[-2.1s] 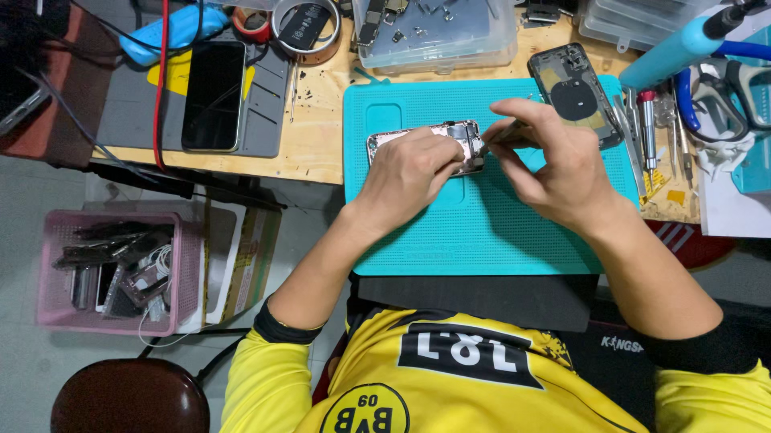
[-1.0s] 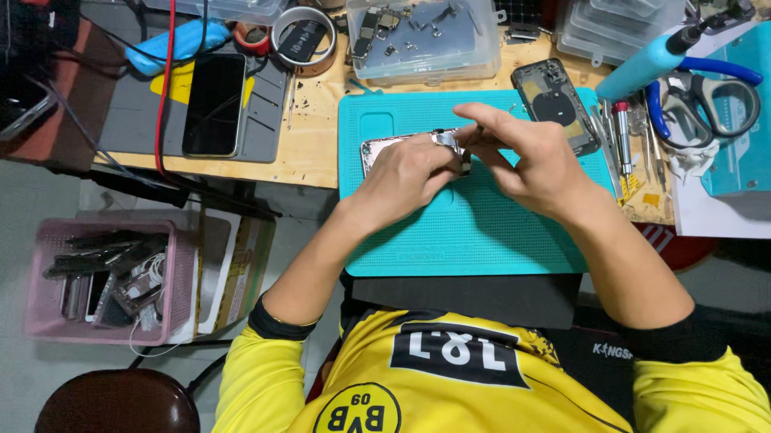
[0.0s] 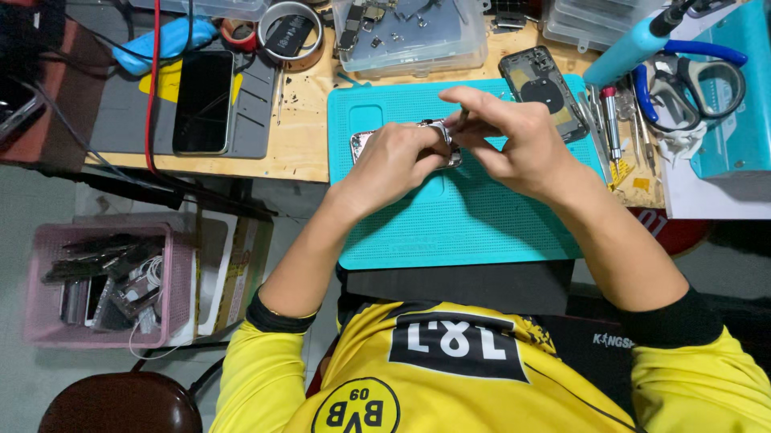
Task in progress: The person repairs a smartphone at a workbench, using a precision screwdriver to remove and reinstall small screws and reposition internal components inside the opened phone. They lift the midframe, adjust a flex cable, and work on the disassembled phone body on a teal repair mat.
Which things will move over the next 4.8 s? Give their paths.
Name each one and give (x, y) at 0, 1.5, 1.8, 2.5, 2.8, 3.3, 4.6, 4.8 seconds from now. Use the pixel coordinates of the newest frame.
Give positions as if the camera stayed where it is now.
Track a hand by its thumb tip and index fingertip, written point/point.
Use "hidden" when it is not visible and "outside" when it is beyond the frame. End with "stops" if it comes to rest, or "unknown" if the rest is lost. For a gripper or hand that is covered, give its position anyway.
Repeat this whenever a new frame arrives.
gold precision screwdriver: (461, 121) (550, 119) (540, 125) (539, 128) (555, 106) (503, 113) (466, 114) (467, 104)
left hand: (447, 158)/(446, 154) (465, 152)/(454, 146) (466, 154)/(455, 147) (467, 155)/(455, 149) (471, 169)/(444, 112) (455, 172)/(442, 121) (456, 173)/(441, 131) (454, 174)/(442, 136)
right hand: (462, 138)/(449, 96) (530, 131)/(612, 55) (523, 136)/(583, 76) (521, 139)/(576, 79) (547, 111)/(595, 53) (499, 119)/(522, 72) (481, 123)/(462, 77) (462, 120)/(459, 63)

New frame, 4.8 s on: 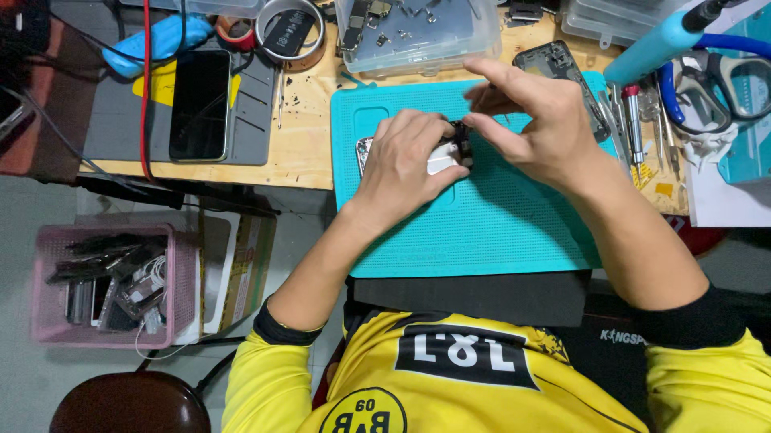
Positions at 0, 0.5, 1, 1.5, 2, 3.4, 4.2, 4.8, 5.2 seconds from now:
gold precision screwdriver: (478, 103) (474, 106) (471, 112) (469, 110) (477, 105) (475, 9) (580, 60) (581, 84) (575, 94)
left hand: (463, 175)/(450, 136) (463, 173)/(448, 131) (461, 174)/(451, 136) (461, 173)/(449, 137) (462, 173)/(452, 139) (415, 72)/(408, 66) (493, 128)/(483, 118) (484, 135)/(479, 131) (481, 137)/(478, 133)
right hand: (472, 120)/(470, 60) (481, 116)/(460, 75) (480, 121)/(454, 85) (476, 124)/(452, 81) (476, 126)/(468, 60) (457, 21)/(464, 11) (574, 58)/(582, 54) (569, 87)/(581, 71) (551, 99)/(575, 84)

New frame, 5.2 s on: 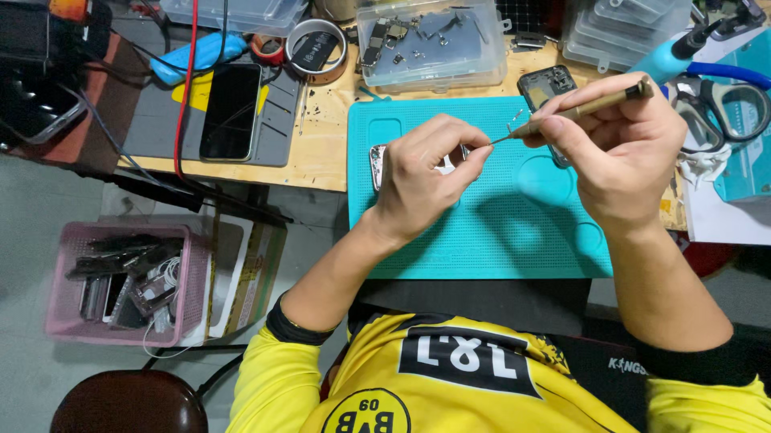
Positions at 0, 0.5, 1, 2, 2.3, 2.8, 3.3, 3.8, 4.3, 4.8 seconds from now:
gold precision screwdriver: (575, 112) (558, 108) (551, 123) (503, 127) (498, 128) (497, 127) (496, 124) (491, 118) (514, 106) (500, 125)
left hand: (486, 149)/(483, 145) (464, 177)/(454, 128) (469, 188)/(468, 129) (473, 186)/(462, 140) stops
right hand: (552, 116)/(574, 102) (535, 113)/(553, 99) (539, 137)/(579, 88) (499, 137)/(506, 93) (484, 139)/(488, 96) (494, 125)/(496, 90) (489, 130)/(489, 90) (492, 135)/(476, 78) (510, 120)/(529, 53) (494, 139)/(497, 128)

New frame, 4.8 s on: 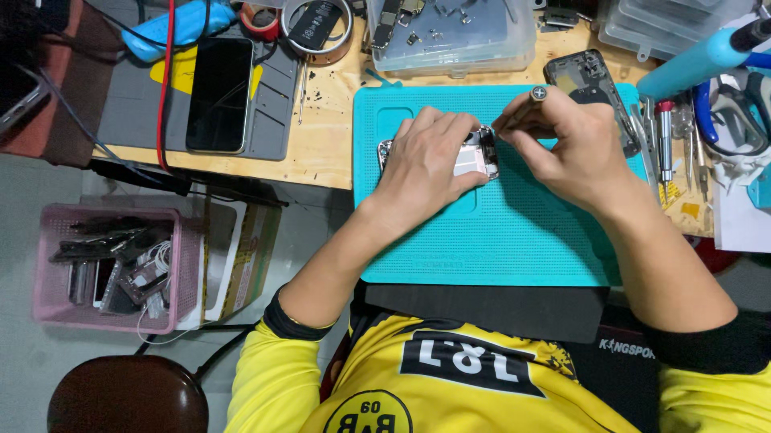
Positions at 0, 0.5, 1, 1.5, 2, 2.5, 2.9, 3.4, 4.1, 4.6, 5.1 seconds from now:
gold precision screwdriver: (518, 114) (525, 114) (533, 110) (536, 110) (538, 109) (539, 110) (537, 113) (534, 115) (541, 119) (559, 26) (485, 4)
left hand: (483, 180)/(474, 132) (482, 179)/(474, 132) (483, 179)/(472, 133) (483, 179)/(473, 132) (482, 179)/(472, 133) (482, 180)/(471, 133) (481, 178)/(471, 133) (481, 179)/(473, 133) (480, 180)/(472, 133) (467, 141)/(446, 97) (431, 108)/(416, 81)
right hand: (510, 130)/(514, 117) (511, 128)/(520, 114) (514, 125)/(521, 108) (515, 122)/(523, 106) (518, 123)/(526, 106) (516, 124)/(526, 108) (515, 124)/(523, 109) (515, 127)/(522, 112) (521, 129)/(530, 113) (551, 27)/(550, 18) outside

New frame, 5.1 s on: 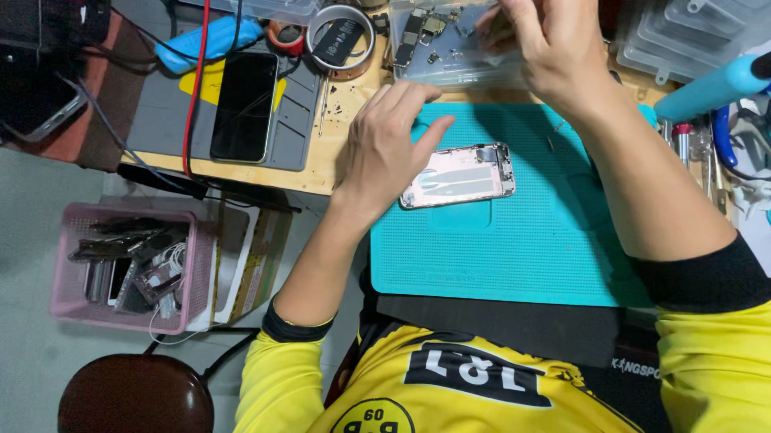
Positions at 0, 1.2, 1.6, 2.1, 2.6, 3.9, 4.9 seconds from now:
gold precision screwdriver: (504, 24) (581, 33) (618, 76) (638, 105) (631, 115) (603, 99) (545, 2)
left hand: (447, 123)/(433, 97) (480, 116)/(470, 93) (517, 142)/(512, 131) (516, 149)/(509, 143) (517, 150)/(509, 147) (493, 131)/(486, 127) (454, 46)/(452, 40)
right hand: outside/(493, 1) (570, 33)/(580, 34) (614, 74)/(626, 67) (621, 104)/(641, 92) (611, 113)/(638, 97) (591, 97)/(612, 84) (525, 6)/(528, 3)

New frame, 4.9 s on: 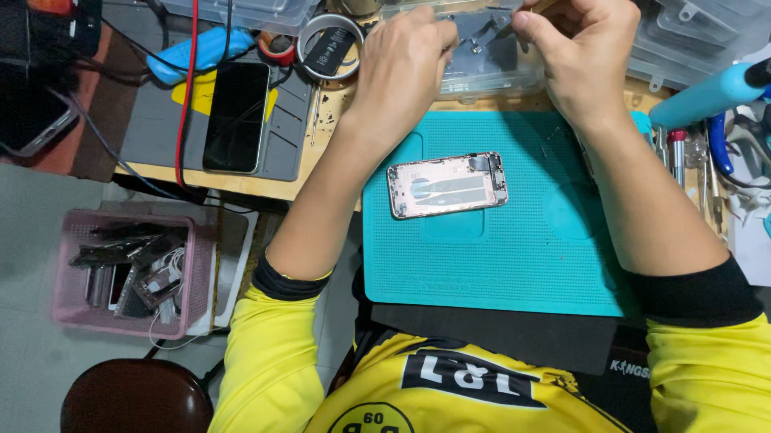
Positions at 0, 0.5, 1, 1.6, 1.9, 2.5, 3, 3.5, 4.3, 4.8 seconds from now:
gold precision screwdriver: (538, 7) (631, 73) (652, 126) (662, 141) (658, 142) (651, 149) (651, 150) (648, 149) (546, 139) (531, 141)
left hand: (448, 51)/(446, 46) (526, 131)/(522, 101) (555, 170)/(552, 157) (549, 173)/(540, 167) (546, 172)/(541, 166) (542, 171)/(537, 165) (541, 170)/(533, 166) (542, 172)/(535, 168) (481, 201)/(477, 145) (484, 201)/(481, 152)
right hand: (518, 12)/(521, 9) (633, 58)/(633, 66) (659, 115)/(653, 123) (659, 135)/(664, 139) (651, 137)/(662, 136) (635, 136)/(659, 133) (635, 142)/(661, 137) (633, 139)/(655, 136) (532, 142)/(556, 116) (520, 145)/(543, 101)

